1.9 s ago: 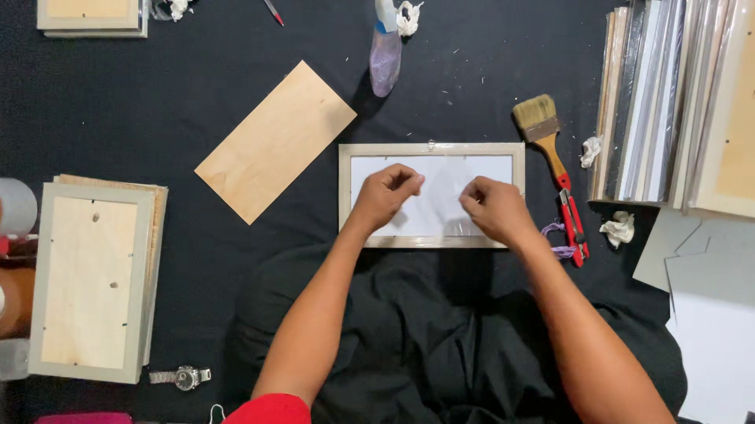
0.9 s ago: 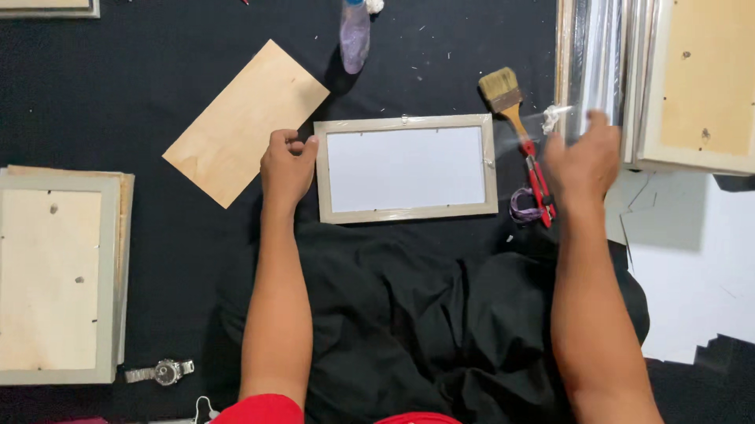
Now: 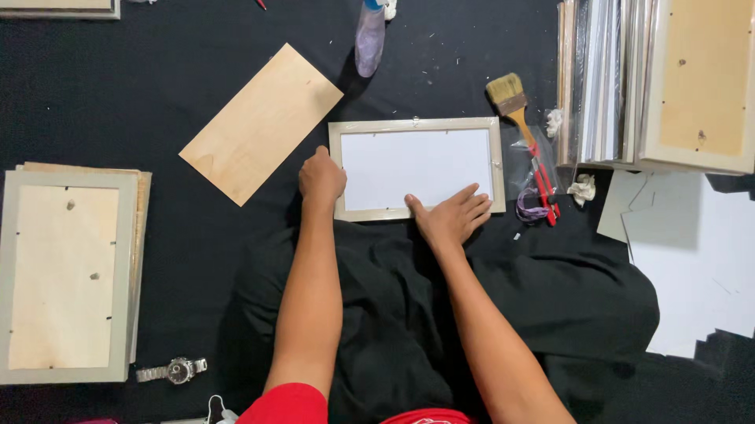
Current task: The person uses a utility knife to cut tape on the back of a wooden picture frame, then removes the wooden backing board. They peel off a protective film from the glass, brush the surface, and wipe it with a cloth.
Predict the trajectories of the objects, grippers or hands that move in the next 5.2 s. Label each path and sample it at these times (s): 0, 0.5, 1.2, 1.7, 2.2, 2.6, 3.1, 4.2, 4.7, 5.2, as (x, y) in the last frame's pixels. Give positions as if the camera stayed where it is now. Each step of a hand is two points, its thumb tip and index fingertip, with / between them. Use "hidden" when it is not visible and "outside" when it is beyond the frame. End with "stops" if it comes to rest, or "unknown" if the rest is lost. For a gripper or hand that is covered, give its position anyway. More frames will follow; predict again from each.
left hand: (340, 171)/(326, 161) (337, 171)/(326, 160) (338, 171)/(323, 160) (336, 171)/(324, 160) (335, 174)/(324, 161) (335, 176)/(325, 159) (331, 173)/(320, 159) (345, 163)/(329, 144) stops
right hand: (407, 198)/(477, 188) (408, 201)/(474, 183) (447, 209)/(464, 182) (459, 203)/(473, 172) (494, 184)/(503, 181) (488, 193)/(498, 194) (488, 190)/(498, 192) (485, 162)/(494, 162) (487, 159)/(497, 158) (494, 157)/(497, 155)

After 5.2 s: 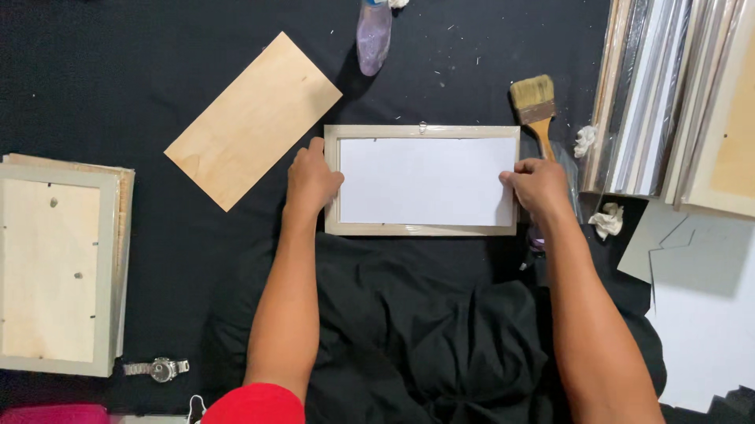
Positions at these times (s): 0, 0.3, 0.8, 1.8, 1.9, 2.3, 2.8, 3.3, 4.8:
white paper sheet: (427, 181) (448, 181) (544, 195) (735, 308) stops
paintbrush with red-tipped handle: (538, 121) (538, 121) (538, 121) (538, 121) (538, 121) (543, 112) (572, 7) (474, 194) (474, 174)
left hand: (332, 177)/(321, 148) (333, 179)/(322, 147) (341, 175)/(321, 147) (343, 154)/(313, 134) (340, 152)/(310, 134) (331, 143)/(302, 128) (333, 144)/(305, 131) (346, 172)/(316, 158) (345, 159)/(315, 141)
right hand: (507, 176)/(511, 174) (524, 175)/(532, 173) (672, 205)/(669, 196) (687, 203)/(686, 194) (607, 142)/(607, 143) (533, 123)/(558, 117) (561, 22)/(596, 2) (457, 212)/(466, 188) (467, 179)/(467, 173)

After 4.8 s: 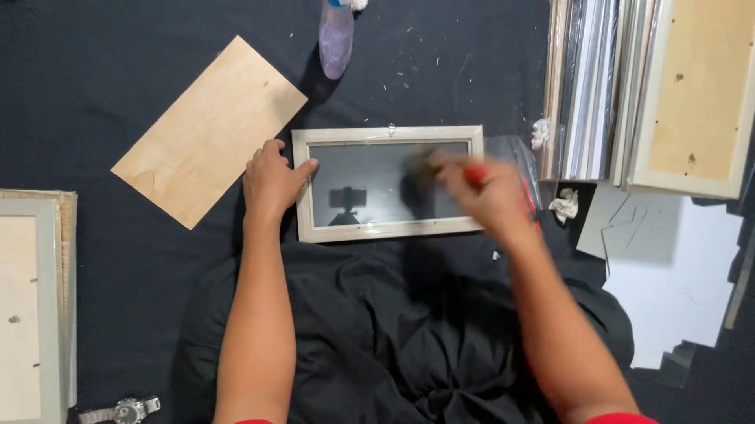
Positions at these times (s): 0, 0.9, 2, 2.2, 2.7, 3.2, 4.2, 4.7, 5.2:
paintbrush with red-tipped handle: (446, 168) (485, 136) (474, 159) (460, 149) (334, 214) (414, 198) (439, 199) (438, 148) (333, 160)
left hand: (315, 163)/(281, 147) (317, 173)/(286, 153) (316, 172)/(286, 151) (295, 160)/(289, 156) (279, 154)/(286, 154) (310, 173)/(282, 161) (314, 178)/(282, 166) (309, 163)/(282, 156) (307, 168)/(287, 159)
right hand: (441, 174)/(439, 168) (473, 148)/(470, 140) (474, 148)/(477, 155) (456, 151)/(457, 152) (336, 209)/(330, 213) (421, 183)/(426, 193) (452, 201)/(442, 192) (437, 157)/(434, 148) (333, 160)/(332, 154)

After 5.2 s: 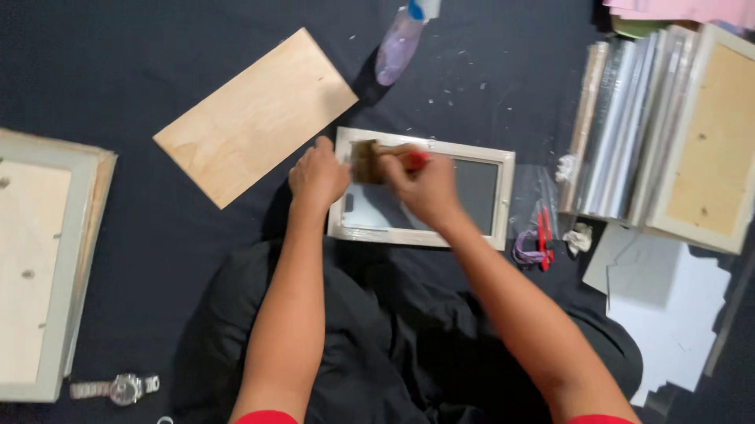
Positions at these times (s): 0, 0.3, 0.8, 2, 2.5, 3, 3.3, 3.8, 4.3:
paintbrush with red-tipped handle: (383, 161) (495, 173) (486, 191) (502, 224) (448, 195) (407, 175) (486, 183) (506, 164) (481, 111)
right hand: (384, 161)/(383, 155) (500, 167)/(498, 167) (491, 188)/(488, 187) (505, 222)/(504, 223) (454, 193)/(456, 196) (406, 173)/(408, 173) (479, 184)/(476, 183) (511, 160)/(508, 159) (504, 106)/(499, 110)

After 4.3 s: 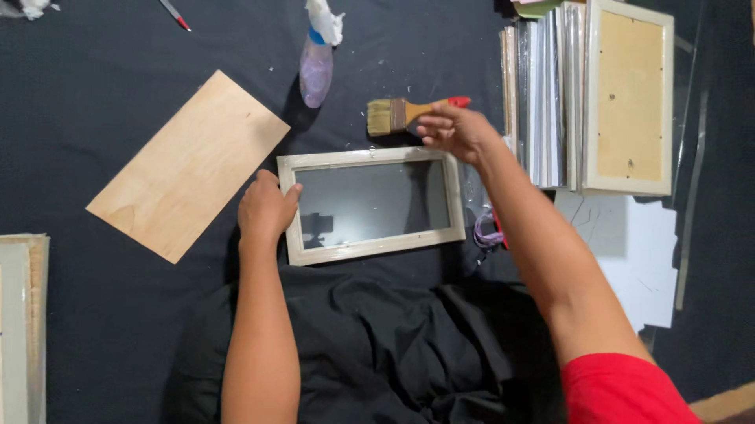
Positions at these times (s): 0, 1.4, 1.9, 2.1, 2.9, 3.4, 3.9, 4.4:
crumpled white tissue: hidden (477, 230) (433, 236) (423, 232) (430, 222) (439, 215) (442, 218) (444, 220)
left hand: (298, 187)/(275, 187) (419, 234)/(405, 220) (425, 250)/(422, 245) (418, 245)/(419, 238) (410, 237)/(401, 196) (313, 251)/(269, 194) (303, 220)/(271, 190) (313, 222)/(269, 179)
right hand: (430, 105)/(428, 110) (478, 238)/(484, 215) (436, 232)/(431, 225) (428, 238)/(427, 222) (436, 223)/(434, 215) (444, 220)/(445, 217) (298, 235)/(305, 239) (449, 225)/(451, 223)

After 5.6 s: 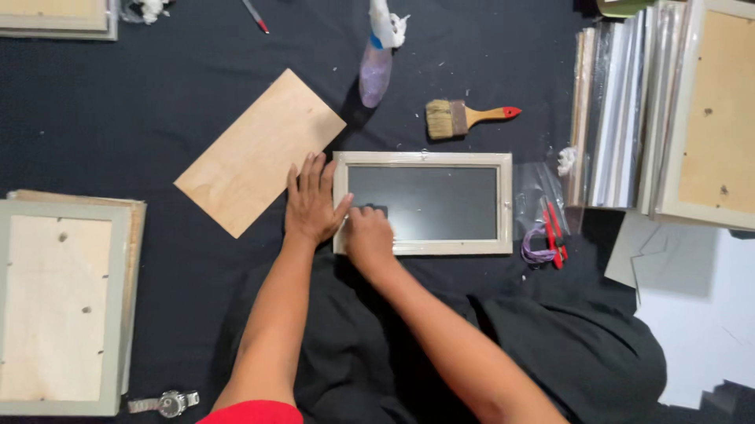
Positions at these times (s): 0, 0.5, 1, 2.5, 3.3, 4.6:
crumpled white tissue: hidden (437, 192) (463, 185) (381, 195) (381, 195) (445, 211)
right hand: (350, 228)/(354, 222) (441, 201)/(443, 204) (468, 190)/(470, 195) (389, 188)/(400, 180) (477, 190)/(474, 190) (442, 216)/(447, 219)

